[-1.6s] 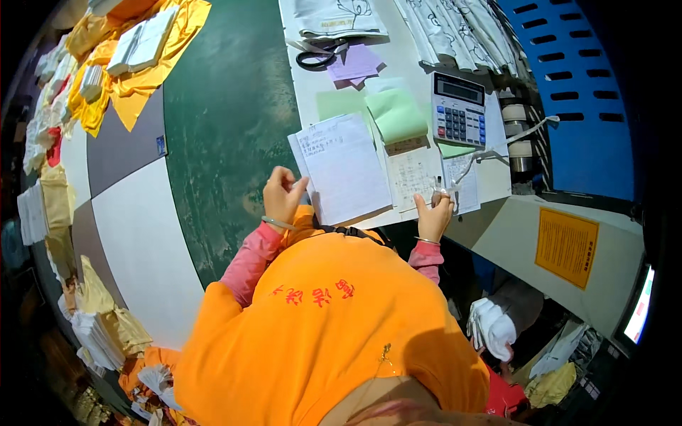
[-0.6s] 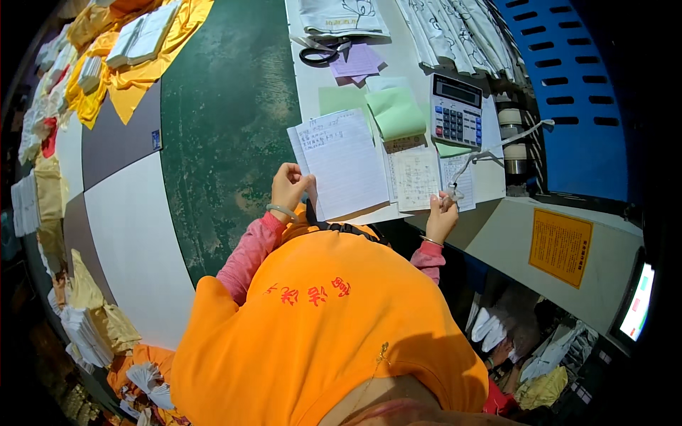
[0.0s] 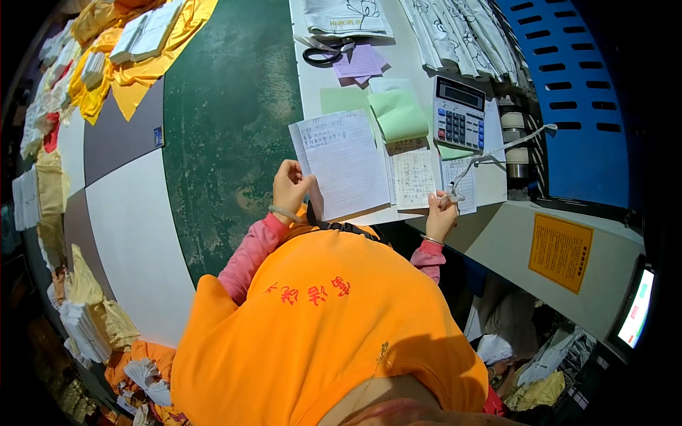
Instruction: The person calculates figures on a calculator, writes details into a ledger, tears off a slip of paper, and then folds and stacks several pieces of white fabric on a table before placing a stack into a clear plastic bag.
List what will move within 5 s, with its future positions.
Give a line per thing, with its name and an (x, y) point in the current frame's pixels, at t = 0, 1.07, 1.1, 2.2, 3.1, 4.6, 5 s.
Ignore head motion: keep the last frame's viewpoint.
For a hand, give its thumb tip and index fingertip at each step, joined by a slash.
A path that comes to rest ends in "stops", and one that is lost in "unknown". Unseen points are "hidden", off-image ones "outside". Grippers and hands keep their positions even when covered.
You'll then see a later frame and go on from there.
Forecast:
pen tied to a white string: (448, 197) (375, 174) (371, 173) (347, 170) (348, 169) (348, 165) (346, 180)
left hand: (312, 177)/(303, 171) (132, 151)/(116, 156) (121, 155)/(105, 161) outside outside outside (148, 59)/(148, 57)
right hand: (433, 195)/(439, 195) (373, 182)/(370, 165) (372, 182)/(371, 169) (345, 180)/(351, 174) (345, 177)/(354, 174) (342, 177)/(352, 169) (350, 188)/(356, 179)

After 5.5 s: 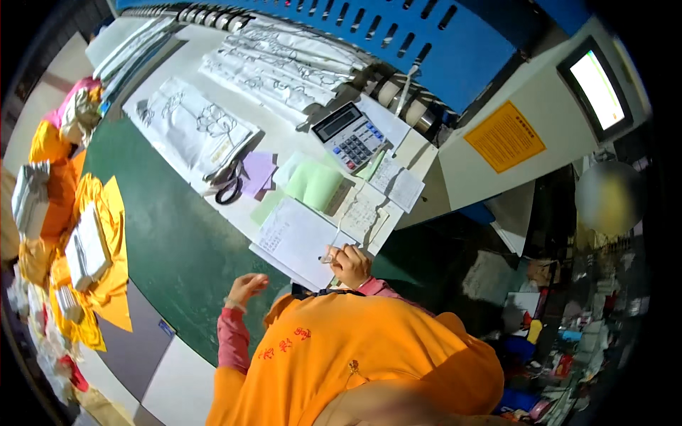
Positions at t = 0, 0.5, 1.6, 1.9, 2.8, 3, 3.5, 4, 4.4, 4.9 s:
lined notebook with blue cover: (300, 243) (300, 243) (289, 240) (285, 250) (293, 246) (293, 246) (293, 245) (287, 242) stops
pen tied to a white string: (327, 259) (331, 258) (350, 231) (340, 225) (346, 219) (347, 218) (346, 218) (351, 224) stops
left hand: (258, 276)/(263, 279) (291, 266)/(291, 272) (285, 268)/(249, 260) (292, 276)/(280, 263) (288, 277)/(278, 263) (289, 276)/(277, 264) (289, 276)/(277, 264) (284, 273)/(273, 259) (285, 272)/(275, 258) (285, 274)/(276, 264)
right hand: (334, 260)/(327, 250) (334, 258)/(324, 245) (337, 260)/(327, 243) (330, 246)/(322, 238) (336, 246)/(331, 235) (336, 246)/(327, 230) (335, 245)/(330, 232) (340, 245)/(333, 235) stops

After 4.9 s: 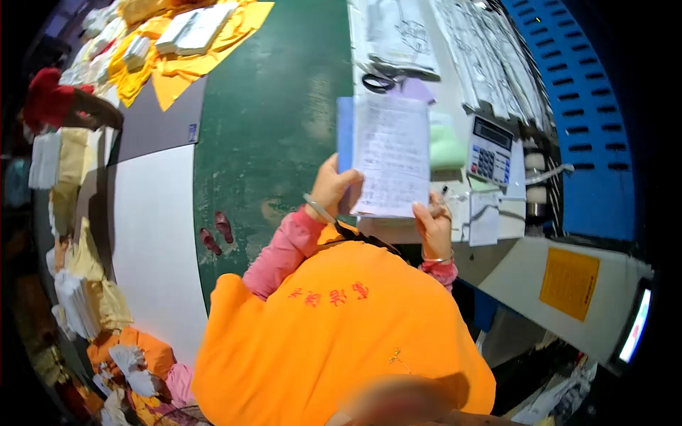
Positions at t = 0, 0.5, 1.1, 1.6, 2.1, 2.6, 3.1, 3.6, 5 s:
lined notebook with blue cover: (387, 155) (386, 158) (385, 158) (384, 156) (420, 156) (395, 186) (392, 182) hidden (385, 170)
pen tied to a white string: (441, 198) (438, 200) (437, 199) (437, 199) (433, 228) (464, 207) (457, 219) (461, 220) (492, 243)
handwritten paper slip: (464, 213) (464, 213) (464, 213) (464, 213) (464, 213) (464, 213) (464, 213) (460, 204) (481, 206)
left hand: (360, 173)/(360, 160) (358, 174)/(359, 158) (358, 173)/(359, 156) (357, 173)/(359, 158) (359, 158)/(358, 145) (367, 189)/(365, 156) (403, 236)/(425, 202) unknown
right hand: (417, 205)/(418, 196) (415, 205)/(416, 193) (414, 204)/(415, 191) (414, 204)/(415, 192) (428, 211)/(430, 197) (444, 211)/(455, 209) (435, 221)/(462, 222) (436, 224)/(464, 222) (485, 228)/(485, 222)

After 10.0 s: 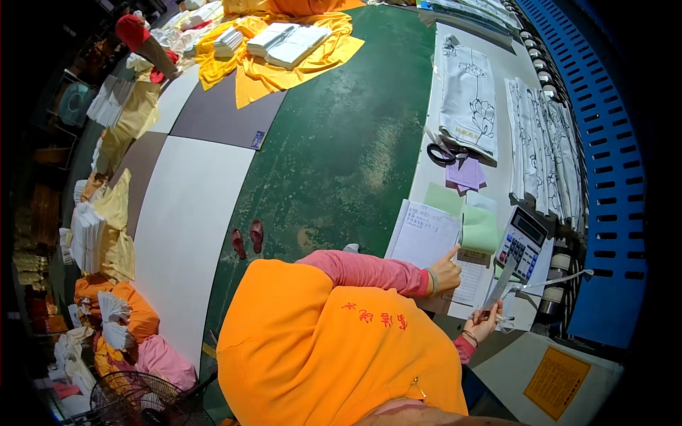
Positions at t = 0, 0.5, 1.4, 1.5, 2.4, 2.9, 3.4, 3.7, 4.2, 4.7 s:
pen tied to a white string: (503, 321) (505, 320) (499, 311) (500, 310) (483, 289) (479, 282) (466, 270) (462, 280) (457, 284) hidden
handwritten paper slip: (501, 283) (503, 283) (480, 278) (477, 278) (469, 280) (469, 280) (469, 280) hidden hidden hidden
left hand: (451, 279)/(448, 278) (451, 280)/(447, 279) (449, 280)/(447, 279) (449, 279)/(446, 278) (440, 268)/(446, 262) (431, 271)/(446, 261) (408, 244)/(416, 237) (341, 253)/(341, 246) (258, 191)/(270, 177) (79, 94)/(107, 19)
right hand: (498, 307)/(501, 299) (501, 307)/(503, 300) (489, 301)/(492, 296) (488, 301)/(491, 296) (469, 286)/(474, 287) (464, 281)/(472, 284) (461, 280)/(466, 274) (481, 273)/(487, 265) (420, 193)/(424, 186) (393, 147)/(395, 146)

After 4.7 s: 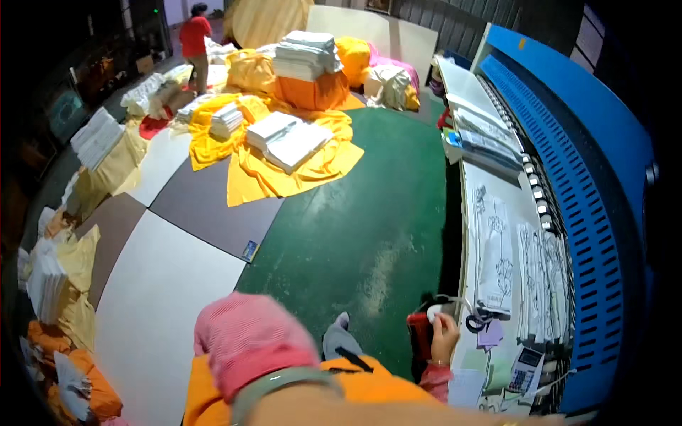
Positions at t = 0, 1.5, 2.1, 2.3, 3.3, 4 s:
white floral fabric piece: (525, 279) (525, 279) (525, 285) (534, 275) (521, 245) (521, 245)
white floral fabric piece: hidden (536, 285) (536, 285) (536, 285) (536, 285) (546, 259)
left hand: outside/(531, 374) (497, 214)/(503, 219) (519, 246)/(519, 247) (532, 233)/(528, 238) (514, 227)/(517, 226) (542, 199)/(543, 204)
right hand: (443, 324)/(442, 323) (499, 362)/(501, 368) (520, 352)/(515, 357) (534, 363)/(528, 363) (500, 358)/(500, 369) (554, 346)/(549, 354)

